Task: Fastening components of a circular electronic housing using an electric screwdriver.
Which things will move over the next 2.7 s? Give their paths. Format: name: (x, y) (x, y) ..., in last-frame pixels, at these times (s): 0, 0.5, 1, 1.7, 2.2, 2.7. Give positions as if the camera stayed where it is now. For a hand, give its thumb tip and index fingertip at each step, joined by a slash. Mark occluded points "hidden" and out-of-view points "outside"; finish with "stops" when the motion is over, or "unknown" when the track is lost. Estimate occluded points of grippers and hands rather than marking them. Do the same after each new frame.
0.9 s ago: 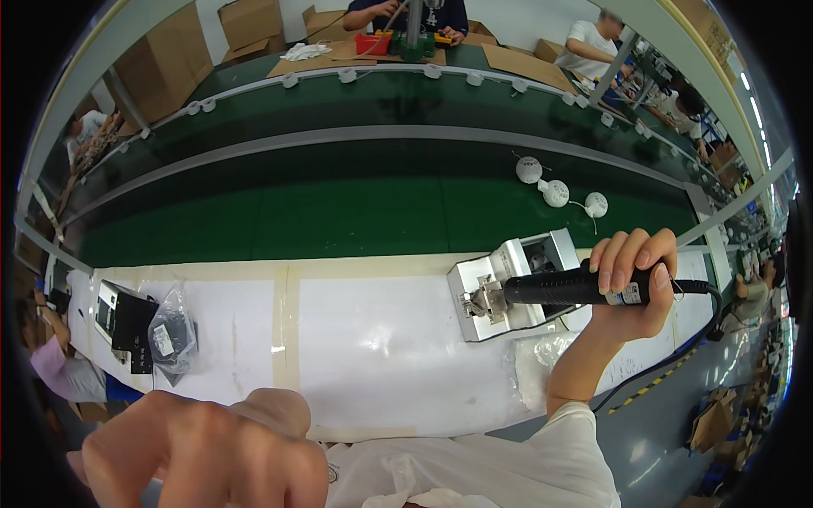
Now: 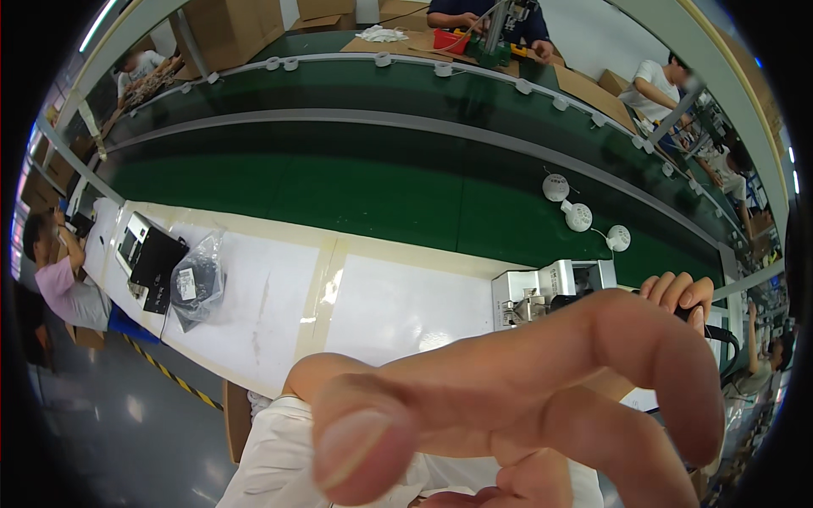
black electric screwdriver: (607, 302) (623, 308) (625, 321) (632, 303) (629, 293) (603, 300)
round white electronic housing: (578, 217) (578, 217) (578, 217) (578, 217) (546, 194) (480, 301)
left hand: (661, 471)/(693, 506) (671, 399)/(720, 442) (533, 345)/(544, 344) (465, 246)/(470, 235) (486, 198)/(510, 188) (453, 337)/(468, 301)
right hand: (697, 311)/(686, 307) (703, 303)/(691, 298) (683, 335)/(692, 281) (645, 312)/(673, 264) (582, 309)/(601, 271) (576, 307)/(588, 279)

